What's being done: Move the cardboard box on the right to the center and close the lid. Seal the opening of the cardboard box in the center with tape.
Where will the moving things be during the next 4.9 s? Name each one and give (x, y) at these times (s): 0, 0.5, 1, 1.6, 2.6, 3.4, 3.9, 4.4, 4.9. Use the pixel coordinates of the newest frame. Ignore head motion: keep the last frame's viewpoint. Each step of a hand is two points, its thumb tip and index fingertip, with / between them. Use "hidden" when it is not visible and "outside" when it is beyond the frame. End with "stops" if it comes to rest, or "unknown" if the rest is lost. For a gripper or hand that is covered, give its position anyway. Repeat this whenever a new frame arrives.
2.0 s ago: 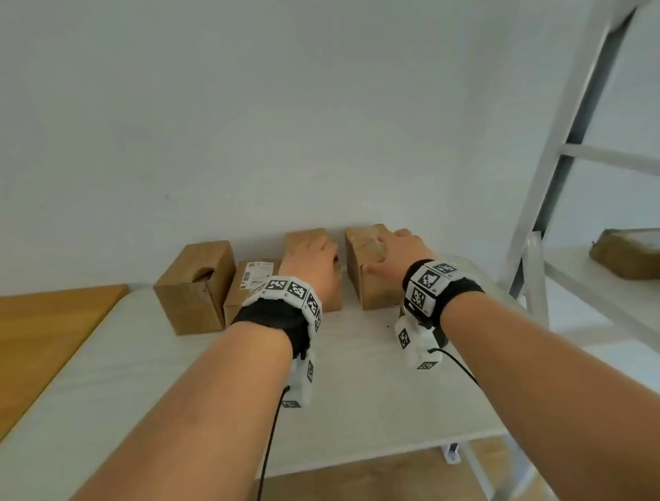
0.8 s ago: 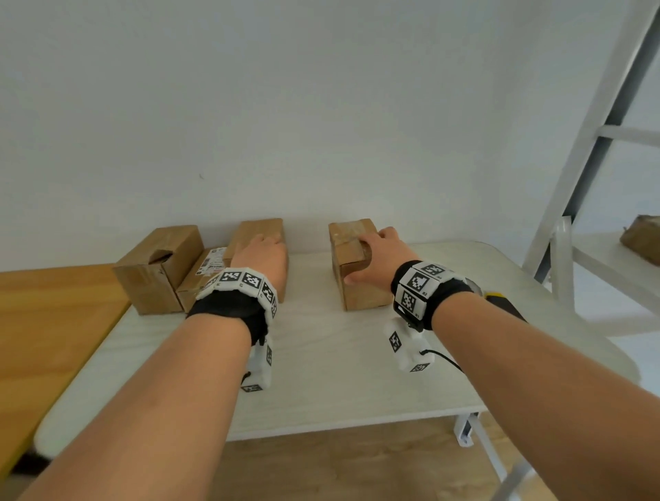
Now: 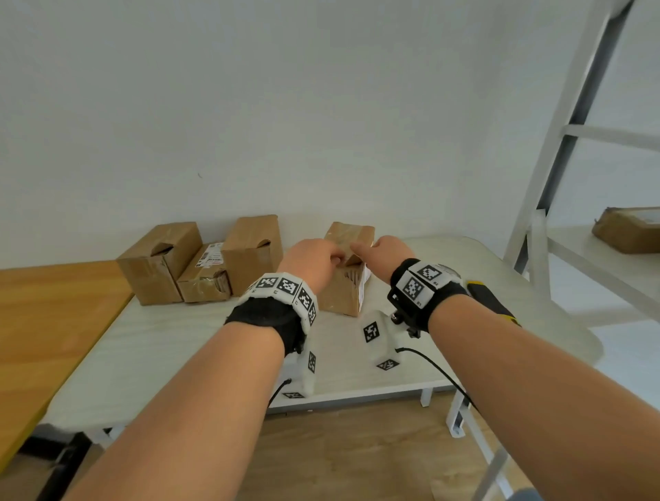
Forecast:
taped cardboard box with side label: (346, 269) (344, 269) (345, 270) (344, 269) (358, 261) (347, 249) stops
black tape roll: hidden hidden (440, 278) (440, 278) (432, 287) (404, 257) (406, 258) (407, 245) (415, 243)
left hand: (335, 252)/(342, 258) (338, 254)/(339, 253) (337, 251)/(338, 257) (336, 251)/(338, 255) (350, 246)/(346, 249) (385, 246)/(382, 239) (385, 245)/(396, 254) (394, 233)/(389, 248) (406, 244)/(402, 244)
right hand: (355, 243)/(371, 264) (349, 261)/(363, 266) (358, 261)/(362, 261) (353, 271)/(358, 269) (432, 290)/(426, 286) (414, 265)/(407, 255) (412, 268)/(406, 254) (417, 270)/(416, 259) (424, 229)/(419, 247)

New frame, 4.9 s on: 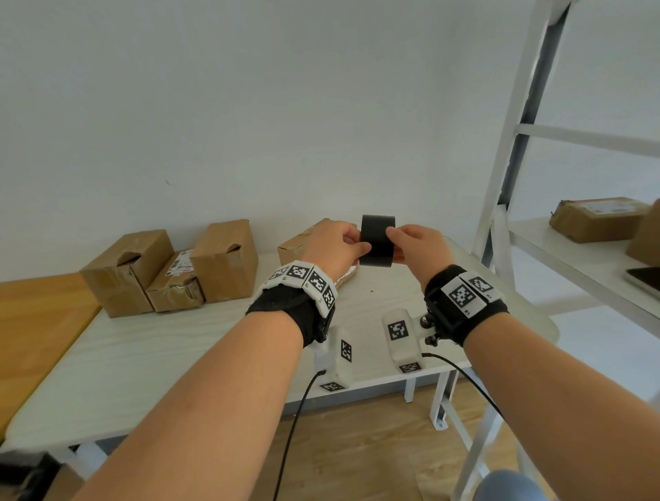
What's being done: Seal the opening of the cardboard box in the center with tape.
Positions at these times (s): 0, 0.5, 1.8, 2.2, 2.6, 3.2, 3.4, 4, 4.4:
black tape roll: (377, 241) (380, 250) (376, 246) (372, 244) (378, 246) (375, 240) (377, 238) (383, 228) (381, 227)
left hand: (371, 243)/(367, 242) (365, 224)/(366, 238) (371, 235)/(370, 248) (361, 228)/(362, 247) (362, 240)/(366, 231) (364, 240)/(355, 227) (368, 243)/(354, 216) (376, 248)/(372, 240) (375, 248)/(370, 242)
right hand: (388, 228)/(384, 245) (386, 232)/(383, 244) (390, 246)/(385, 245) (391, 254)/(380, 242) (388, 251)/(383, 239) (389, 251)/(383, 239) (393, 242)/(387, 243) (405, 246)/(397, 240) (402, 243)/(395, 235)

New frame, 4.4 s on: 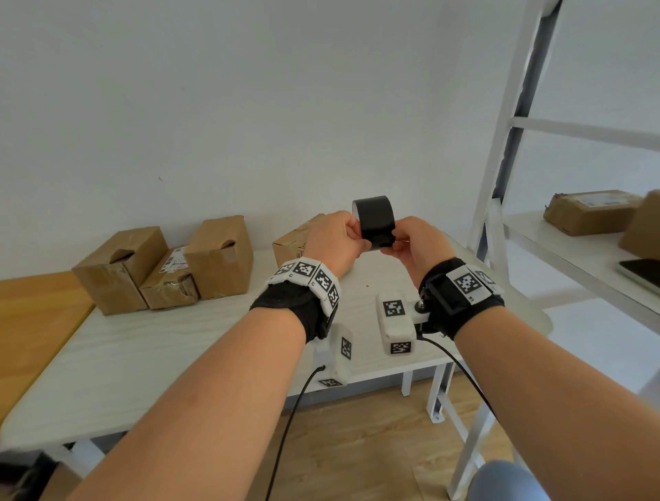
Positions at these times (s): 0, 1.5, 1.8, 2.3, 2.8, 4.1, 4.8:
taped cardboard box with side label: (309, 245) (309, 245) (309, 245) (309, 245) (309, 245) (324, 255) (327, 260)
black tape roll: (374, 221) (373, 245) (370, 251) (373, 251) (375, 252) (377, 278) (376, 282)
left hand: (370, 242)/(364, 236) (356, 232)/(357, 240) (361, 244)/(355, 247) (350, 230)/(352, 221) (362, 232)/(363, 236) (321, 228)/(325, 229) (338, 261)/(308, 241)
right hand: (396, 237)/(389, 229) (383, 250)/(362, 244) (378, 254)/(358, 251) (383, 245)/(374, 240) (381, 243)/(374, 239) (376, 244)/(373, 249) (371, 240)/(368, 249)

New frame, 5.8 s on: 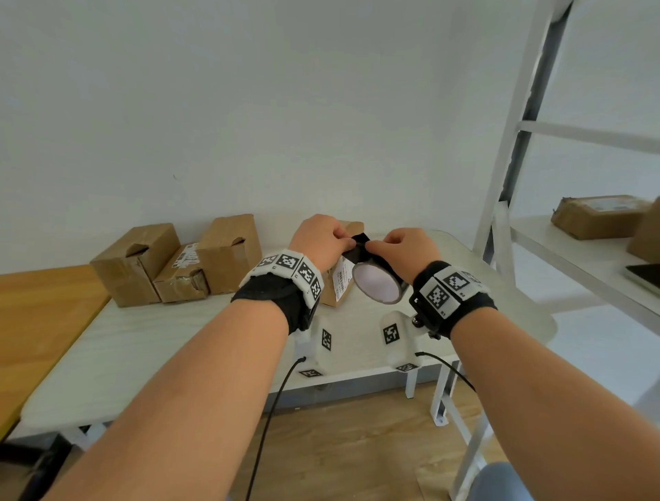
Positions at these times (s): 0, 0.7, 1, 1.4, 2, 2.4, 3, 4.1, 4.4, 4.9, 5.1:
black tape roll: (378, 279) (355, 255) (354, 265) (350, 261) (353, 269) (352, 270) (354, 284) (367, 278) (355, 281) (355, 283) (360, 279)
left hand: (354, 237)/(351, 244) (319, 219)/(315, 232) (317, 228)/(313, 235) (317, 236)/(315, 238) (321, 244)/(317, 246) (323, 246)/(319, 249) (318, 246)/(333, 247) (323, 243)/(322, 260) (323, 243)/(332, 250) (317, 255)/(336, 251) (331, 246)/(334, 255)
right hand: (368, 242)/(378, 253) (349, 224)/(367, 237) (348, 240)/(364, 247) (346, 238)/(357, 243) (348, 250)/(357, 253) (353, 250)/(364, 250) (353, 261)/(364, 265) (357, 256)/(362, 261) (346, 260)/(355, 265) (346, 257)/(353, 263) (358, 245)/(360, 252)

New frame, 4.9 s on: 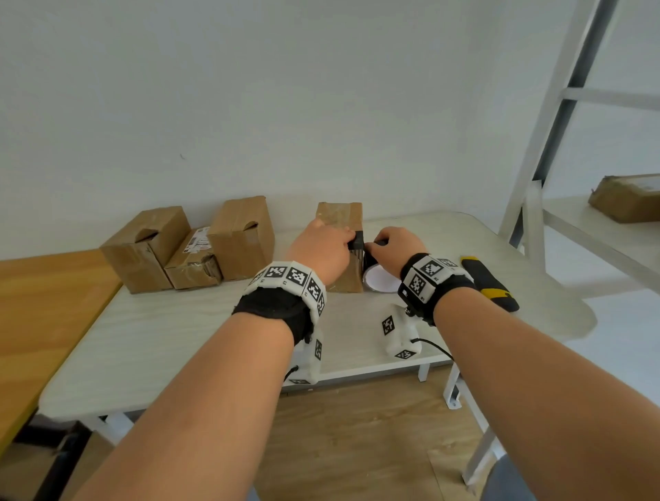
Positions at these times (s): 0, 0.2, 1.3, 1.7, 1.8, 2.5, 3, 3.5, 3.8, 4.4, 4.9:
taped cardboard box with side label: (341, 248) (341, 248) (351, 241) (344, 234) stops
black tape roll: (383, 274) (388, 269) (413, 252) stops
black and yellow utility knife: (490, 283) (490, 283) (476, 267) (446, 255) (449, 252) (440, 245) (411, 241) (388, 239) (385, 236) (405, 248) (422, 247)
left hand: (336, 241)/(355, 236) (351, 231)/(354, 240) (369, 224)/(364, 233) (357, 217)/(354, 229) (354, 216)/(353, 225) (351, 221)/(354, 225) (348, 223)/(356, 231) (350, 227)/(354, 240) (339, 234)/(356, 226) stops
right hand: (365, 242)/(374, 249) (380, 229)/(381, 237) (460, 259)/(474, 275) (448, 252)/(442, 257) (442, 248)/(438, 248) (434, 234)/(434, 240) (410, 244)/(406, 224) (397, 249)/(389, 248) (395, 242)/(389, 244) (405, 246)/(400, 245) (426, 240)/(419, 238)

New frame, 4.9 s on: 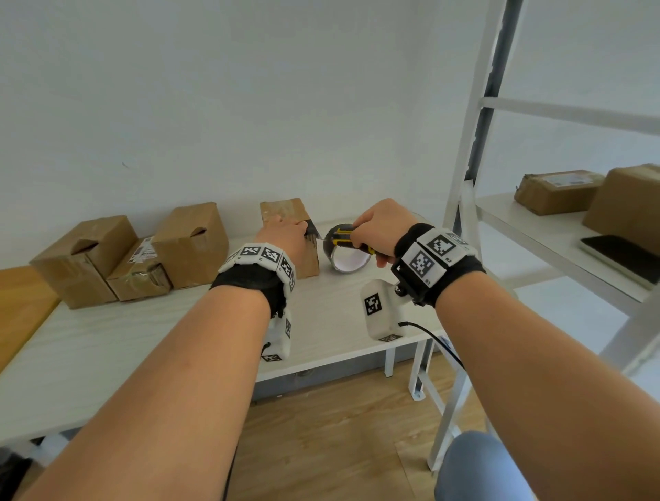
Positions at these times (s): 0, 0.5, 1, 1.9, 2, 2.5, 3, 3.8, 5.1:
black and yellow utility knife: (357, 243) (374, 244) (379, 211) (399, 265) (398, 264) hidden hidden (405, 271) hidden
left hand: (288, 239)/(299, 234) (290, 243)/(302, 229) (299, 239)/(308, 226) (294, 237)/(311, 228) (292, 235)/(312, 226) (286, 232)/(313, 235) (280, 233)/(309, 223) (280, 244)/(309, 227) (304, 226)/(308, 236)
right hand: (363, 237)/(358, 236) (377, 240)/(376, 242) (383, 223)/(383, 205) (395, 266)/(394, 265) (391, 260)/(394, 264) (345, 235)/(325, 222) (332, 245)/(317, 245) (334, 251)/(324, 250) (315, 247)/(316, 247)

